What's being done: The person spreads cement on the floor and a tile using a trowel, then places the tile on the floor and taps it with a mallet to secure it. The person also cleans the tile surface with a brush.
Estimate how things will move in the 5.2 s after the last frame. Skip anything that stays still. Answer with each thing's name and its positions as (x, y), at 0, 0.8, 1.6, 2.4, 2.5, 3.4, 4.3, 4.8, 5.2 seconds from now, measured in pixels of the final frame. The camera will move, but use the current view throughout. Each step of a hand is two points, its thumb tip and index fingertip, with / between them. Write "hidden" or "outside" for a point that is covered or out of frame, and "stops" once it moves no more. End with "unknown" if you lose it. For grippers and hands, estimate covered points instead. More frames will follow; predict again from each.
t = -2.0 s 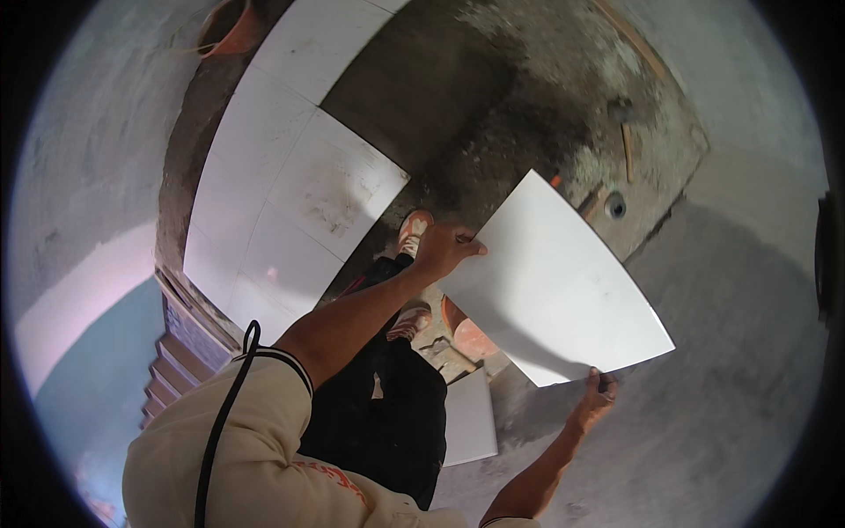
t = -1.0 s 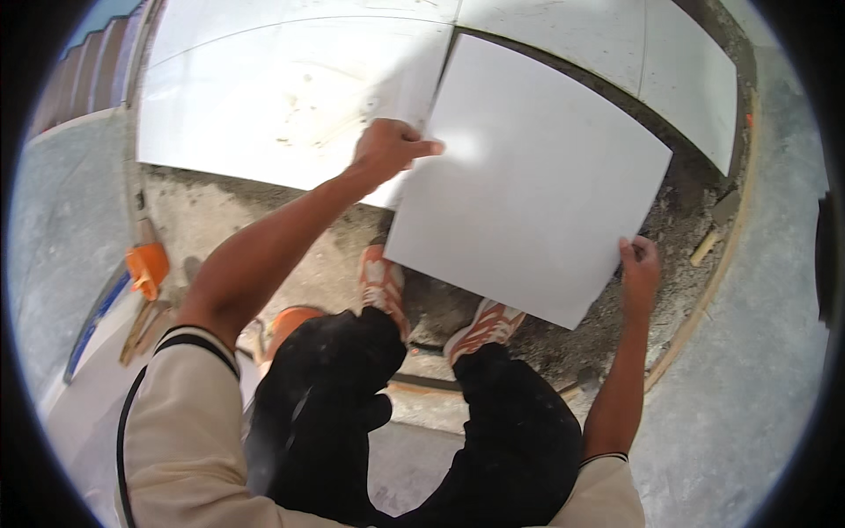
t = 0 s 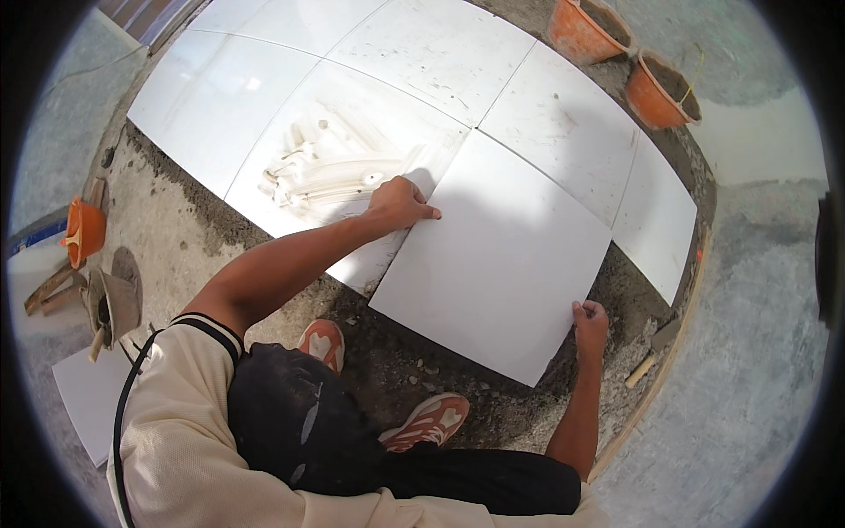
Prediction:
left hand: (437, 217)/(418, 215) (431, 215)/(413, 213) (430, 200)/(416, 212) (445, 188)/(427, 212) (443, 187)/(423, 206) (424, 224)/(434, 194) (401, 234)/(426, 191) (375, 191)/(402, 176) (456, 120)/(464, 96)
right hand: (576, 303)/(581, 305) (568, 299)/(575, 302) (570, 301)/(577, 304) (577, 302)/(584, 306) (576, 300)/(583, 303) (577, 298)/(583, 302) (587, 307)/(591, 312) (555, 507)/(553, 508) (473, 499)/(473, 504)

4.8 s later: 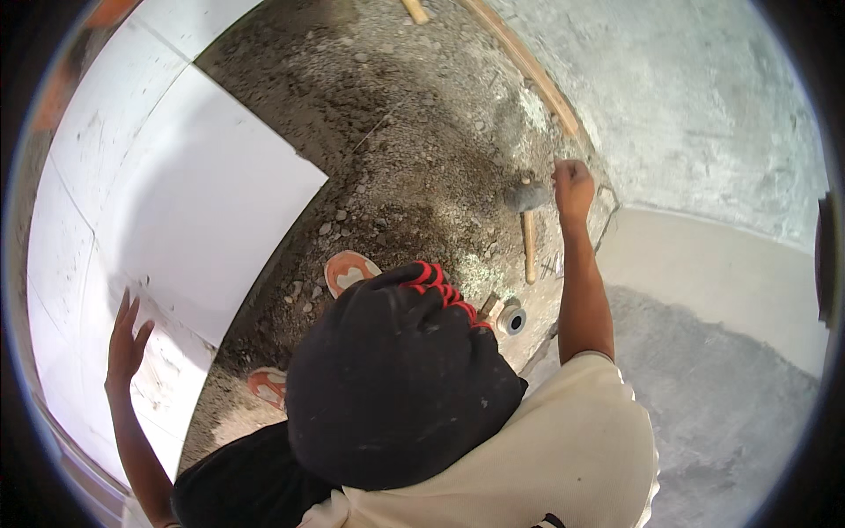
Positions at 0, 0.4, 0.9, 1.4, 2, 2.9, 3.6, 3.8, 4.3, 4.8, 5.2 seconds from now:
rubber mallet with wooden handle: (527, 215) (523, 203) (452, 101) (301, 121) (184, 164) (183, 146) (170, 153) (166, 115) (151, 150) (269, 152) (260, 204)
left hand: (143, 325)/(132, 296) (81, 264)/(70, 250) (153, 216)/(140, 202) (145, 352)/(129, 334) (203, 239)/(169, 230) (200, 239)/(166, 233) (189, 225)/(158, 219) (192, 218)/(160, 213) (186, 236)/(163, 222) (169, 246)/(150, 225) (168, 245)/(149, 225)
right hand: (556, 163)/(559, 164) (519, 236)/(529, 236) (447, 145)/(461, 141) (339, 171)/(341, 159) (240, 198)/(249, 184) (234, 191)/(248, 181) (230, 177)/(244, 172) (216, 171)/(226, 157) (216, 182)/(233, 167) (299, 222)/(304, 207) (283, 256)/(290, 238)

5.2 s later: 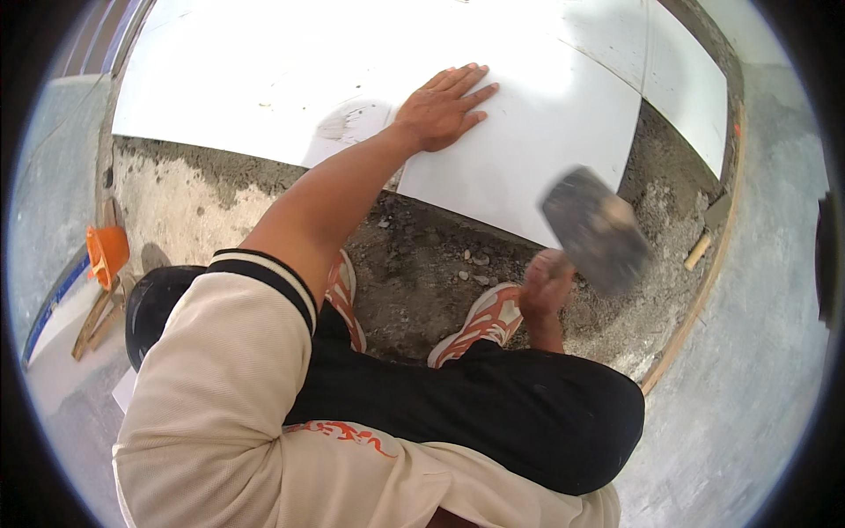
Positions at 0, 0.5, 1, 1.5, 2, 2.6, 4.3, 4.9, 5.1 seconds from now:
rubber mallet with wooden handle: (589, 238) (570, 202) (613, 162) (625, 157) (613, 104) (673, 229) (617, 246) (635, 215) (600, 176)
left hand: (483, 111)/(494, 82) (475, 107)/(487, 78) (479, 116)/(483, 76) (483, 117)/(483, 75) (479, 114)/(471, 74) (459, 96)/(469, 66) (502, 138)/(515, 110) (498, 135)/(510, 106) (503, 134)/(511, 104)
right hand: (529, 256)/(538, 252) (534, 245)/(547, 249) (573, 198)/(581, 206) (573, 186)/(576, 194) (572, 155)/(577, 162) (570, 213)/(570, 212) (553, 253)/(563, 254) (574, 235)/(584, 235) (567, 226)/(580, 229)

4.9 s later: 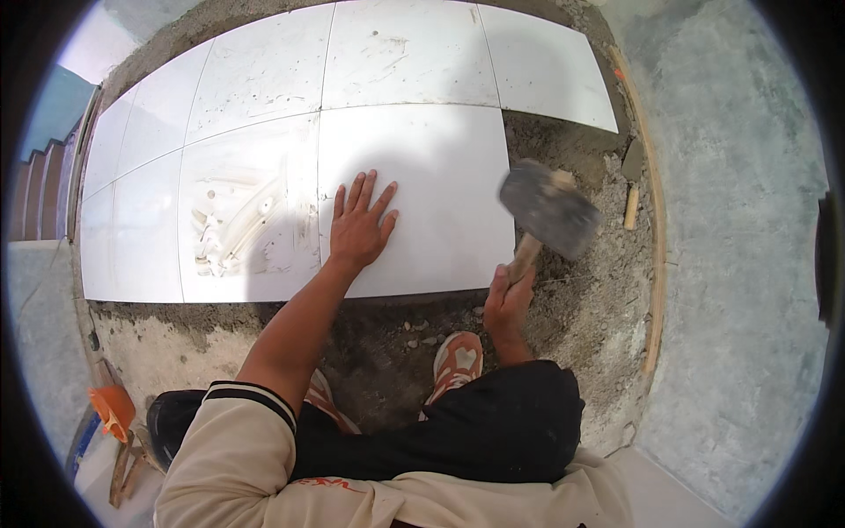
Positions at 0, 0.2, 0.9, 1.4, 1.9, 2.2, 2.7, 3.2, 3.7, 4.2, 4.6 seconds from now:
rubber mallet with wooden handle: (543, 222) (497, 205) (548, 224) (521, 185) (539, 176) (534, 156) (491, 132) (506, 115) (453, 134) (543, 211) (541, 241)
left hand: (394, 214)/(395, 184) (398, 211)/(396, 182) (434, 217)/(423, 186) (432, 217)/(420, 185) (436, 215)/(430, 190) (436, 214)/(431, 191) (438, 216)/(429, 188) (448, 221)/(435, 190) (447, 222)/(434, 189) (383, 202)/(383, 170) (379, 202)/(380, 171)
right hand: (492, 269)/(505, 263) (486, 263)/(502, 259) (498, 239)/(508, 235) (498, 227)/(508, 229) (497, 211)/(508, 208) (490, 199)/(503, 190) (485, 191)/(497, 189) (472, 177)/(481, 173) (465, 184)/(479, 182) (507, 273)/(508, 265) (482, 293)/(486, 285)

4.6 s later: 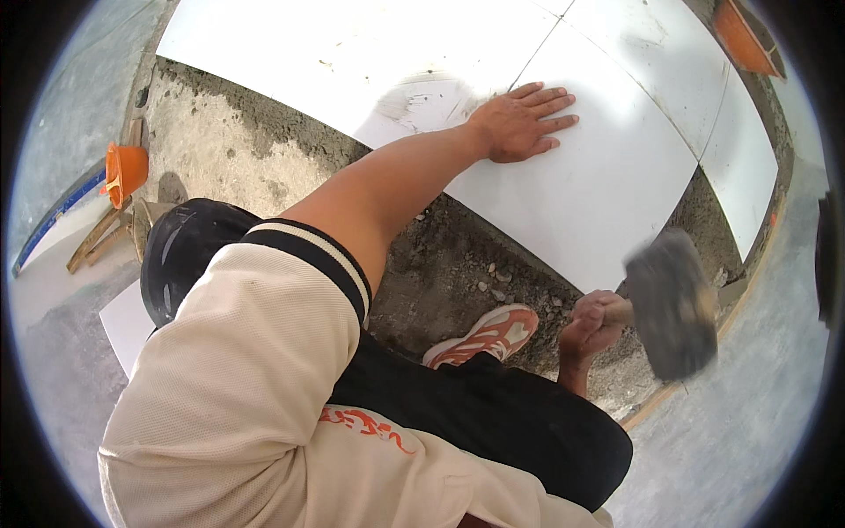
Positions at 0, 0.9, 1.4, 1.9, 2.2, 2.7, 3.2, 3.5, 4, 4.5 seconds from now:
rubber mallet with wooden handle: (660, 308) (577, 232) (591, 248) (570, 267) (589, 247) (623, 206) (651, 206) (651, 219) (597, 202) (632, 268)
left hand: (555, 143)/(574, 118) (556, 145)/(576, 120) (553, 146)/(574, 120) (568, 165)/(581, 126) (569, 159)/(580, 125) (574, 156)/(585, 129) (574, 159)/(586, 131) (581, 159)/(597, 133) (561, 101)/(572, 72) unknown
right hand: (586, 304)/(589, 296) (554, 283)/(561, 284) (552, 299)/(560, 296) (561, 299)/(571, 298) (563, 291)/(578, 288) (592, 255)/(602, 260) (607, 245)/(612, 251) (608, 253)/(610, 258) (582, 266)/(591, 265) (565, 281)/(567, 278)

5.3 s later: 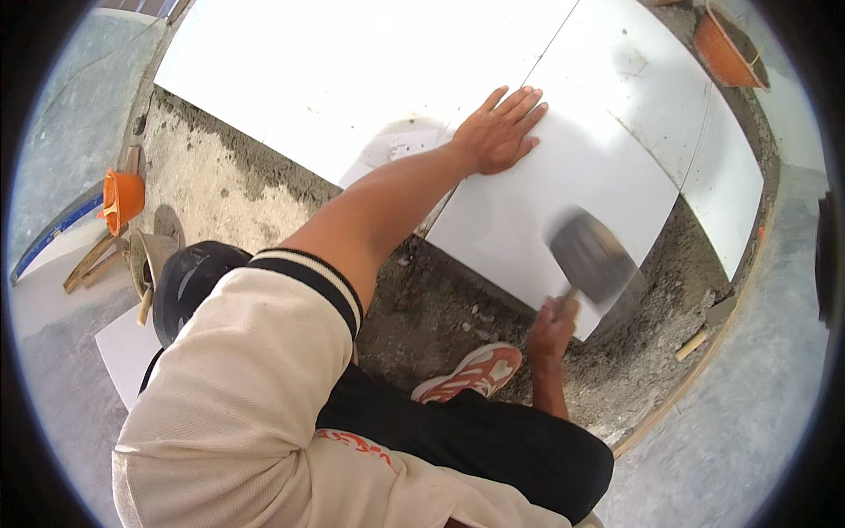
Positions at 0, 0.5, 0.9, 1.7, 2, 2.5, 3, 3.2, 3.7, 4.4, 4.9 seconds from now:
rubber mallet with wooden handle: (589, 267) (619, 291) (618, 290) (556, 263) (579, 279) (603, 257) (621, 251) (618, 227) (613, 313) (632, 324) (647, 311)
right hand: (545, 298)/(550, 300) (559, 306)/(560, 306) (558, 315)/(564, 315) (543, 321)/(549, 324) (539, 319)/(549, 323) (569, 307)/(572, 304) (594, 284)/(603, 281) (587, 278)/(597, 279) (575, 332)/(570, 327) (591, 346)/(578, 338) (600, 337)/(588, 334)

